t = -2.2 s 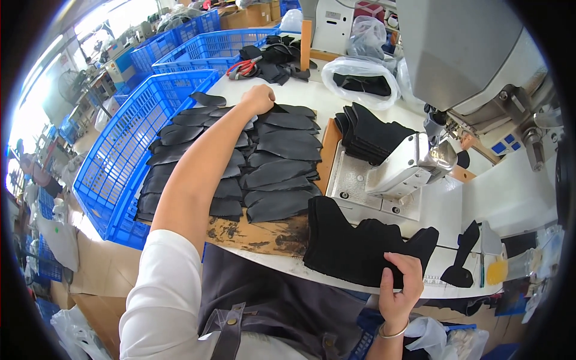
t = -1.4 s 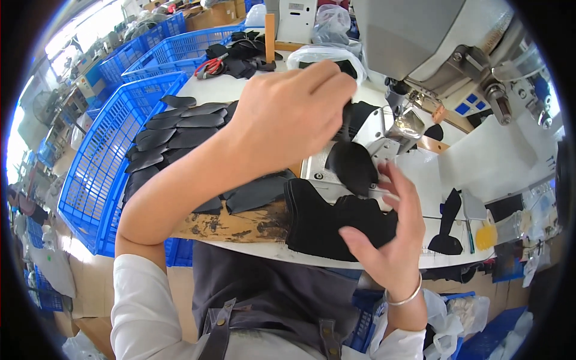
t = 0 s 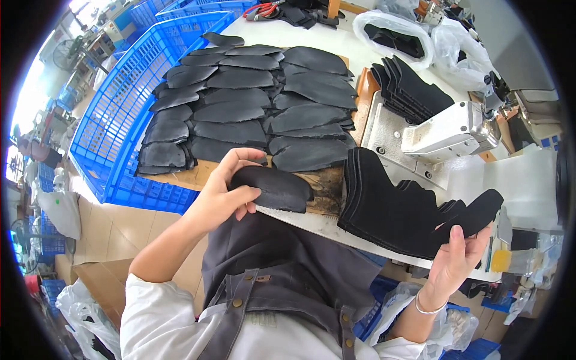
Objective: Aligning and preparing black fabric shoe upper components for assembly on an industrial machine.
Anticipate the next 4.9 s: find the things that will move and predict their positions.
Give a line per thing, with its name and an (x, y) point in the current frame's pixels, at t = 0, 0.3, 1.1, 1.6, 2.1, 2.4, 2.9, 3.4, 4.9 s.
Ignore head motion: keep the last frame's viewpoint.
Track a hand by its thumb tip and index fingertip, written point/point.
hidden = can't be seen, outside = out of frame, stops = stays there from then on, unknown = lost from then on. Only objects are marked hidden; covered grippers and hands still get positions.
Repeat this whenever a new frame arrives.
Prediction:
black oval reinforcement piece: (471, 216) (455, 236) (443, 248) (443, 251) (404, 267) (405, 267) (414, 240) (416, 236) (405, 230)
black oval reinforcement piece: (272, 188) (273, 195) (285, 204) (285, 192) (300, 188) (293, 179) (287, 174) stops
left hand: (261, 194)/(263, 161) (261, 193)/(273, 160) (265, 202)/(277, 168) (273, 193)/(271, 182) (271, 196)/(290, 183) (275, 197)/(277, 183) (387, 254)/(369, 235) (395, 239)/(370, 214) (381, 228)/(364, 213)
right hand: (456, 228)/(480, 201) (459, 246)/(473, 228) (449, 253)/(463, 238) (450, 255)/(461, 241) (393, 279)/(406, 259) (395, 278)/(405, 269) (433, 249)/(441, 244) (418, 250)/(433, 217) (407, 250)/(423, 208)

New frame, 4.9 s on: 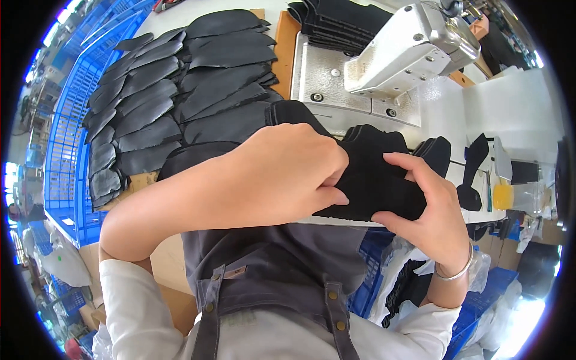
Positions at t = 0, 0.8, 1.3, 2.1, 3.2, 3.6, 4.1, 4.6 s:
black oval reinforcement piece: (371, 193) (384, 195) (384, 195) (368, 192) hidden hidden hidden hidden
black oval reinforcement piece: (196, 155) (196, 155) (196, 155) (196, 155) (196, 155) (207, 156) (205, 158) (58, 166)
black fabric shoe upper: (367, 169) (367, 169) (367, 169) (367, 170) (348, 10) stops
left hand: (336, 198)/(307, 184) (342, 235)/(379, 181) unknown
right hand: (382, 215)/(390, 159) (412, 197)/(415, 161) (409, 199)/(415, 171) (404, 212)/(408, 176) (367, 232)/(362, 218) (277, 211)/(277, 188) (276, 204)/(277, 174) (277, 192)/(275, 170)

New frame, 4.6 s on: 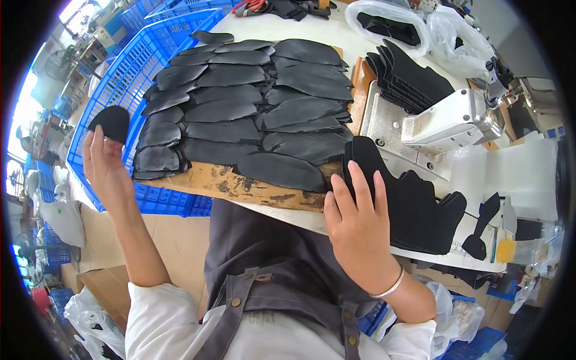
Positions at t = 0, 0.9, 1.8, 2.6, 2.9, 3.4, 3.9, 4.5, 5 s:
black oval reinforcement piece: (110, 124) (419, 218) (411, 226) (403, 220) (400, 219) (410, 225) (413, 231) (414, 230) (412, 224)
left hand: (100, 132)/(99, 126) (402, 225)/(381, 209) (393, 233)/(376, 204) (380, 214)/(367, 200) (381, 214)/(367, 200) (374, 260)/(406, 224) (368, 254)/(408, 229) (376, 249)/(403, 229) (379, 240)/(408, 197)
right hand: (333, 212)/(336, 194) (418, 239)/(424, 230) (408, 247)/(423, 236) (402, 243)/(431, 238) (403, 243)/(429, 236) (406, 243)/(428, 237) (428, 238)/(437, 244) (419, 251)/(437, 223) (431, 245)/(442, 224)

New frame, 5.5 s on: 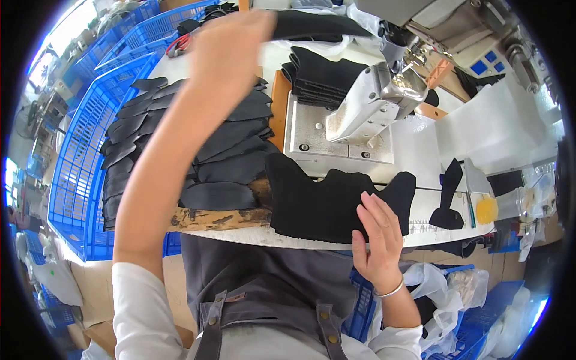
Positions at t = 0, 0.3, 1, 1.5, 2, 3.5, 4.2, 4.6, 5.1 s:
black oval reinforcement piece: (219, 195) (219, 195) (201, 177) (302, 269) (350, 221) (342, 221) (342, 222) (356, 219) (358, 225)
black fabric shoe upper: (301, 25) (342, 80) (328, 74) stops
left hand: (250, 42)/(270, 20) (335, 90)/(350, 65) (194, 181)/(198, 172) (270, 272)/(295, 251) (338, 228)/(310, 211) (316, 222)/(298, 211) (309, 228)/(294, 210) (326, 264)/(349, 213) (318, 253)/(346, 211)
right hand: (358, 231)/(360, 207) (358, 231)/(355, 211) (358, 233)/(355, 213) (314, 280)/(317, 265) (355, 239)/(365, 218) (350, 239)/(366, 216) (350, 240)/(368, 219) (359, 232)/(378, 216) (376, 227)/(391, 226)

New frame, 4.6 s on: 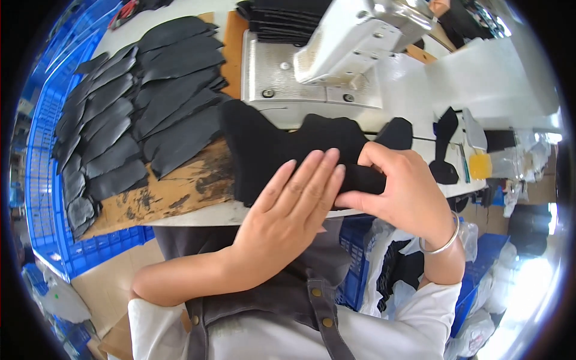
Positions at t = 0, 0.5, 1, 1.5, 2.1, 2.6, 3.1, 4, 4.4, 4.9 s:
black oval reinforcement piece: (342, 178) (346, 185) (345, 181) (329, 177) hidden hidden hidden hidden hidden hidden
black oval reinforcement piece: (182, 58) (182, 58) (182, 58) (182, 58) (182, 58) (182, 58) (186, 60) (290, 123) (354, 172) (350, 181)
black fabric shoe upper: (320, 151) (320, 151) (320, 151) (327, 159) (168, 62) outside stops
left hand: (311, 236)/(333, 173) (300, 223)/(328, 170) (306, 216)/(326, 170) (306, 214)/(295, 143) (89, 124)/(105, 54) (311, 17)/outside (156, 73)/(154, 59) (337, 182)/(379, 162) (339, 196)/(314, 191) (333, 196)/(289, 181)
right hand: (347, 195)/(369, 173) (368, 187)/(386, 184) (360, 199)/(375, 160) (374, 200)/(371, 162) (377, 189)/(391, 149) (369, 187)/(364, 165) unknown

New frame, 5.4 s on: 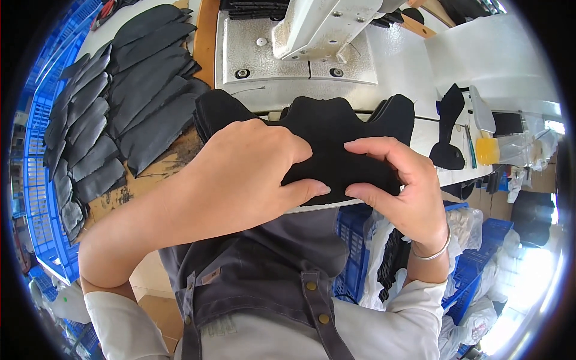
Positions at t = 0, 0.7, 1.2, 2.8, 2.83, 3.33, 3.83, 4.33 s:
black oval reinforcement piece: (342, 172) (343, 177) (325, 173) (337, 170) (340, 171) (345, 169) hidden hidden
black fabric shoe upper: (320, 146) (320, 146) (320, 146) (320, 146) (320, 146) (326, 144) outside outside
left hand: (320, 191)/(263, 173) (319, 192)/(272, 178) (284, 184)/(254, 176) (299, 205)/(329, 175) (301, 208)/(331, 177) (294, 193)/(311, 145) unknown
right hand: (353, 192)/(355, 149) (346, 198)/(349, 146) (342, 194)/(346, 136) (373, 172)/(373, 144) (375, 173)/(374, 140) (362, 183)/(377, 151) (355, 163)/(355, 132) (427, 23)/(414, 24)

